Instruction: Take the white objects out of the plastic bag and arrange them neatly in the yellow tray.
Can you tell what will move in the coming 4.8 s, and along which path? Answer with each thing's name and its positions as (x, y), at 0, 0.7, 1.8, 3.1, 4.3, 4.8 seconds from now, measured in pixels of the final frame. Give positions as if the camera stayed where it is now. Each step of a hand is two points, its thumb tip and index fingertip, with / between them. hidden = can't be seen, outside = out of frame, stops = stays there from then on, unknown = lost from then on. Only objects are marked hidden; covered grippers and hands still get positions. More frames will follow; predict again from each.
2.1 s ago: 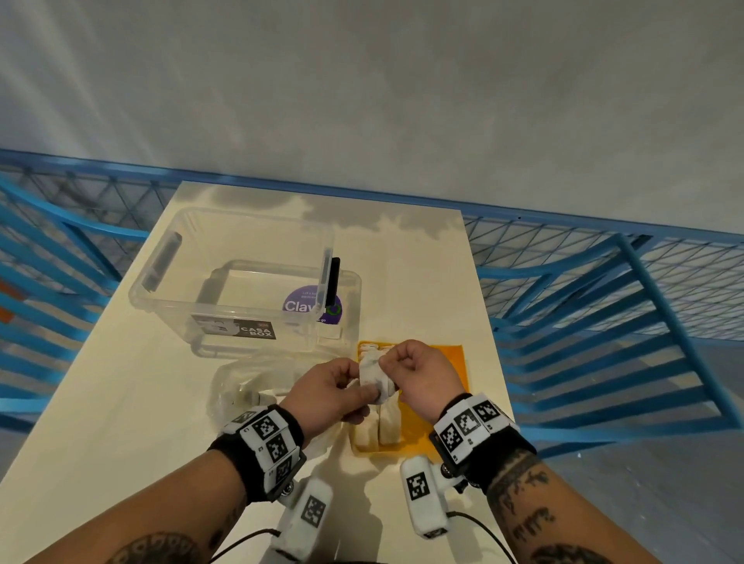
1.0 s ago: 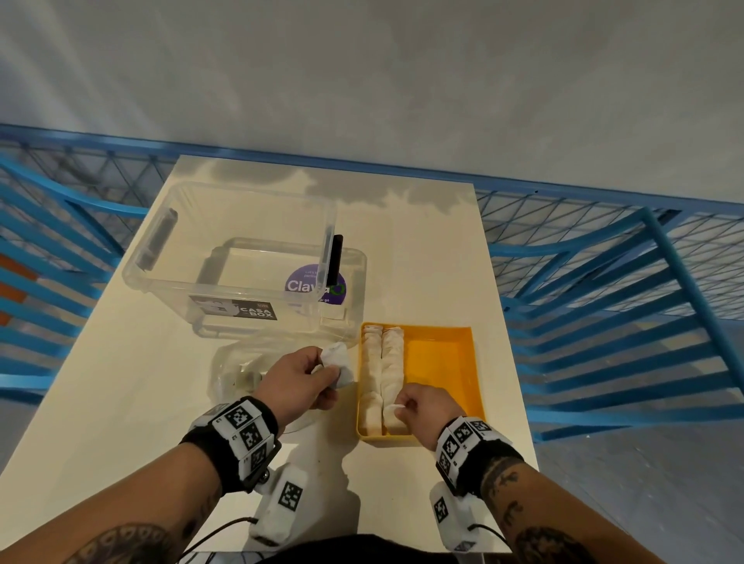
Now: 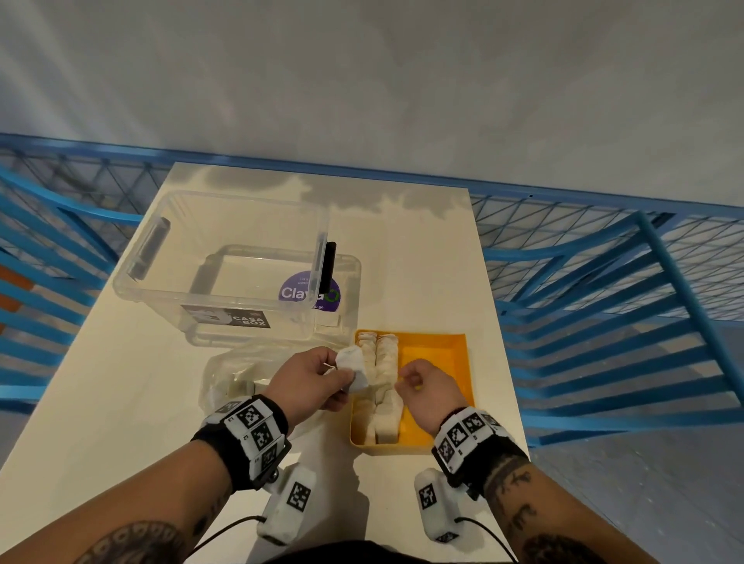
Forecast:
small white pouch: (352, 365) (425, 366) (407, 347) stops
small white pouch: hidden hidden hidden (361, 374) (415, 374) (407, 356)
left hand: (349, 373)/(347, 374) (347, 363)/(343, 370) (356, 376)/(351, 367) (367, 396)/(369, 353) (359, 364)/(352, 348) (357, 373)/(352, 357)
right hand: (397, 382)/(398, 377) (432, 354)/(430, 355) (415, 344)/(415, 345) (383, 370)/(385, 363) (420, 370)/(422, 371) (411, 348)/(417, 348)

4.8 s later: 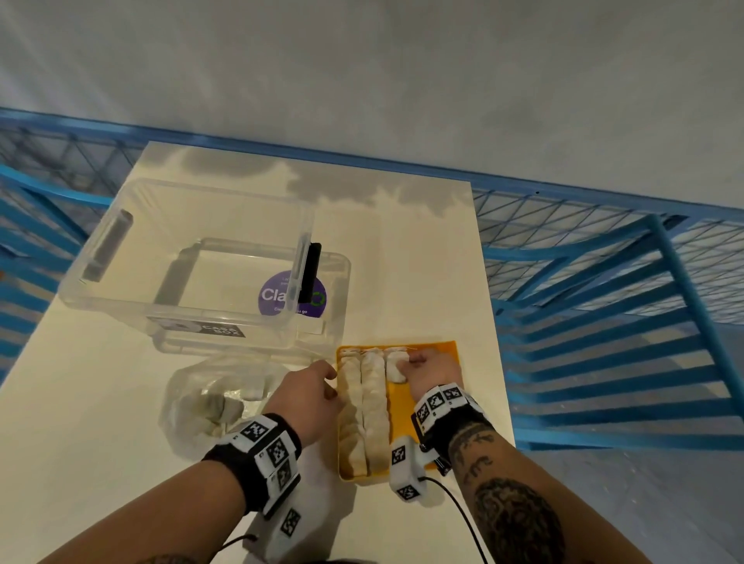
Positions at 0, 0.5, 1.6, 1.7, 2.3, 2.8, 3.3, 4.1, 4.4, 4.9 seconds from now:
small white pouch: hidden hidden hidden hidden hidden hidden hidden (248, 401) (303, 389) (339, 385)
left hand: (339, 392)/(335, 372) (340, 391)/(335, 368) (239, 446)/(231, 435) (243, 456)/(243, 426) (248, 441)/(247, 450) (261, 443)/(267, 435) (262, 439)/(267, 435) (257, 398)/(265, 391) (321, 400)/(312, 388) (344, 367)/(342, 369)
right hand: (400, 361)/(408, 360) (403, 362)/(412, 356) (360, 468)/(379, 465) (359, 464)/(380, 469) (362, 463)/(382, 469) (360, 470)/(379, 471) (358, 470)/(379, 470) (360, 450)/(377, 470) (321, 401)/(329, 383) (359, 362)/(352, 361)

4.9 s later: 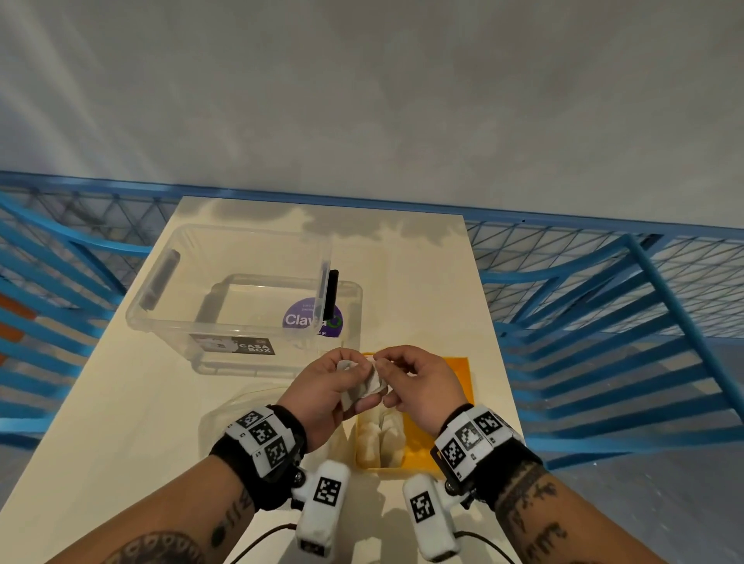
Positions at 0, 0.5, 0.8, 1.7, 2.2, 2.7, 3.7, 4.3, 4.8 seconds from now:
small white pouch: (365, 379) (396, 342) (395, 365) (412, 392) (411, 389) hidden hidden (412, 388) (412, 388)
small white pouch: hidden hidden hidden hidden hidden (376, 373) (392, 391) (421, 421) (413, 398)
left hand: (368, 364)/(367, 365) (368, 354)/(375, 353) (390, 356)/(390, 363) (364, 395)/(355, 384) (361, 367)/(361, 373) (369, 367)/(371, 349) (393, 394)/(389, 396) (359, 388)/(354, 399) (356, 393)/(353, 383)
right hand: (380, 360)/(374, 359) (406, 344)/(405, 341) (391, 374)/(404, 374) (416, 385)/(418, 383) (414, 378)/(421, 377) (387, 365)/(391, 373) (397, 366)/(386, 366) (423, 411)/(416, 408) (414, 390)/(411, 383)

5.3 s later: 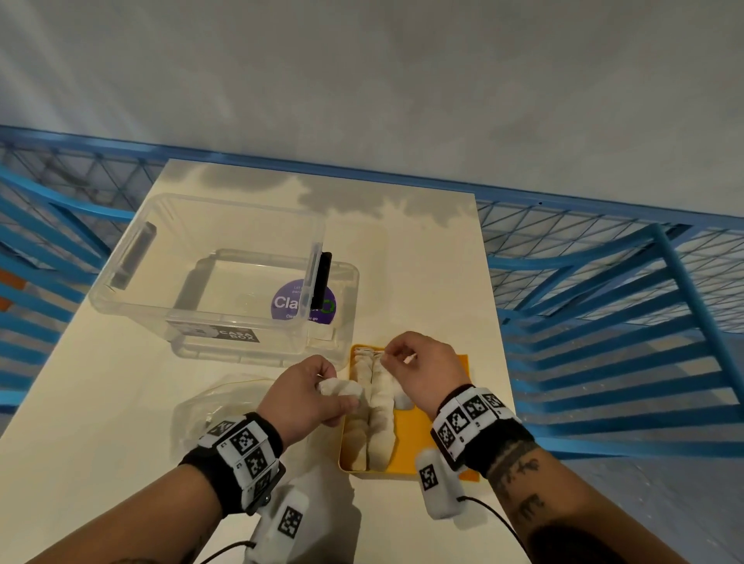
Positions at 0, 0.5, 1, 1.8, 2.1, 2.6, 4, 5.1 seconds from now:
small white pouch: (342, 390) (367, 374) (374, 416) (414, 429) (410, 410) (405, 410) stops
left hand: (355, 403)/(329, 388) (378, 396)/(369, 388) (374, 429)/(371, 401) (348, 419)/(355, 378) (347, 417)/(355, 376) (347, 419)/(355, 378) (264, 463)/(257, 442) (303, 428)/(300, 424)
right hand: (384, 356)/(388, 355) (374, 383)/(379, 384) (380, 407)/(379, 408) (427, 420)/(408, 416) (415, 393)/(410, 391) (407, 392)/(406, 381) (390, 457)/(397, 471) (365, 441)/(370, 449)

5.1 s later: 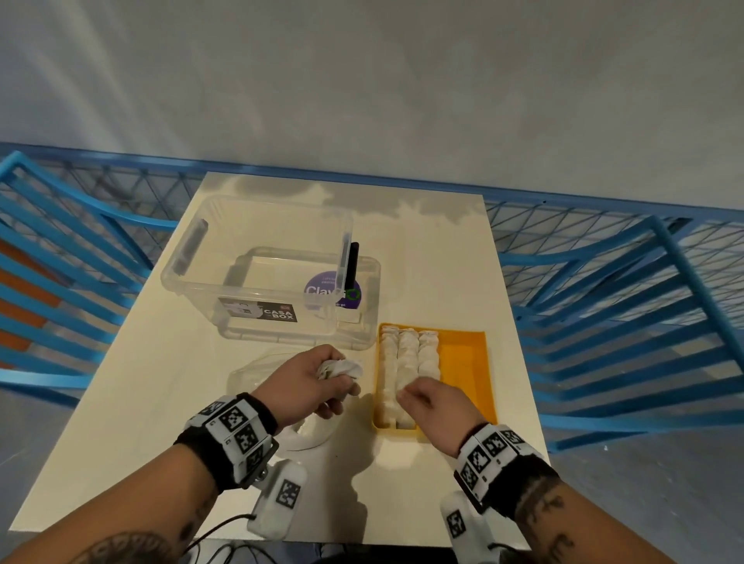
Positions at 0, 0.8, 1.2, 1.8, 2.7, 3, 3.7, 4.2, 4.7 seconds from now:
small white pouch: (341, 370) (417, 344) (434, 343) (436, 403) (427, 389) stops
small white pouch: hidden hidden (378, 348) (369, 365) (371, 358) (390, 350) (411, 355) (415, 361) hidden
left hand: (345, 380)/(343, 377) (418, 350)/(417, 344) (396, 347)/(398, 353) (383, 376)/(375, 360) (385, 366)/(378, 350) (393, 362)/(400, 336) (391, 348)/(389, 348) (414, 368)/(415, 355) (382, 368)/(385, 355)
right hand: (397, 395)/(402, 405) (431, 329)/(425, 326) (436, 331)/(433, 331) (435, 392)/(435, 390) (437, 372)/(439, 365) (426, 347)/(425, 339) (421, 356)/(423, 359) (428, 359)/(428, 357) (442, 390)/(439, 390)

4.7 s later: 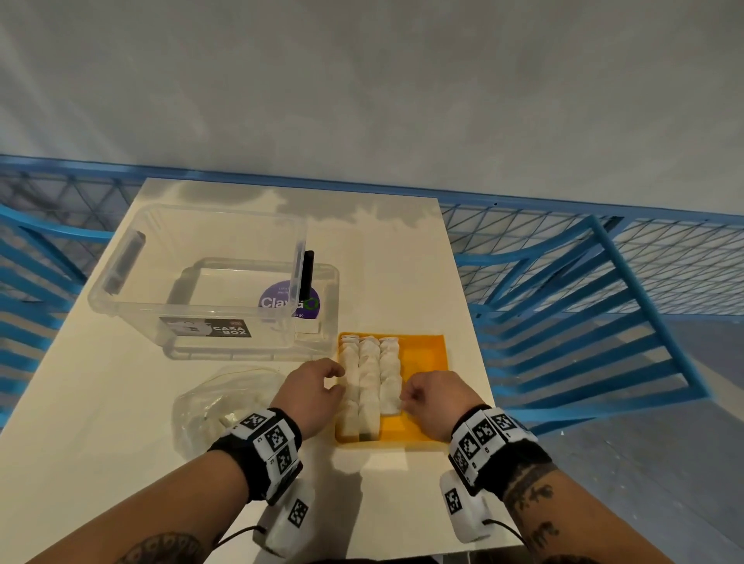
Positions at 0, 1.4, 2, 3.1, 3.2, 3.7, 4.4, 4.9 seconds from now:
small white pouch: hidden hidden hidden hidden (259, 412) (330, 383) (373, 364) (394, 367)
small white pouch: hidden hidden hidden hidden hidden (302, 404) (335, 389) (352, 372)
left hand: (342, 381)/(345, 366) (237, 393)/(238, 405) (255, 429)/(256, 417) (250, 419)/(272, 413) (244, 415)/(263, 419) (320, 379)/(327, 379) (355, 359)/(363, 369) (384, 372)/(378, 374)
right hand: (403, 398)/(400, 399) (382, 440)/(385, 442) (386, 439)/(390, 442) (386, 438)/(390, 443) (385, 439)/(389, 443) (350, 393)/(349, 382) (384, 356)/(379, 349) (400, 361)/(398, 354)

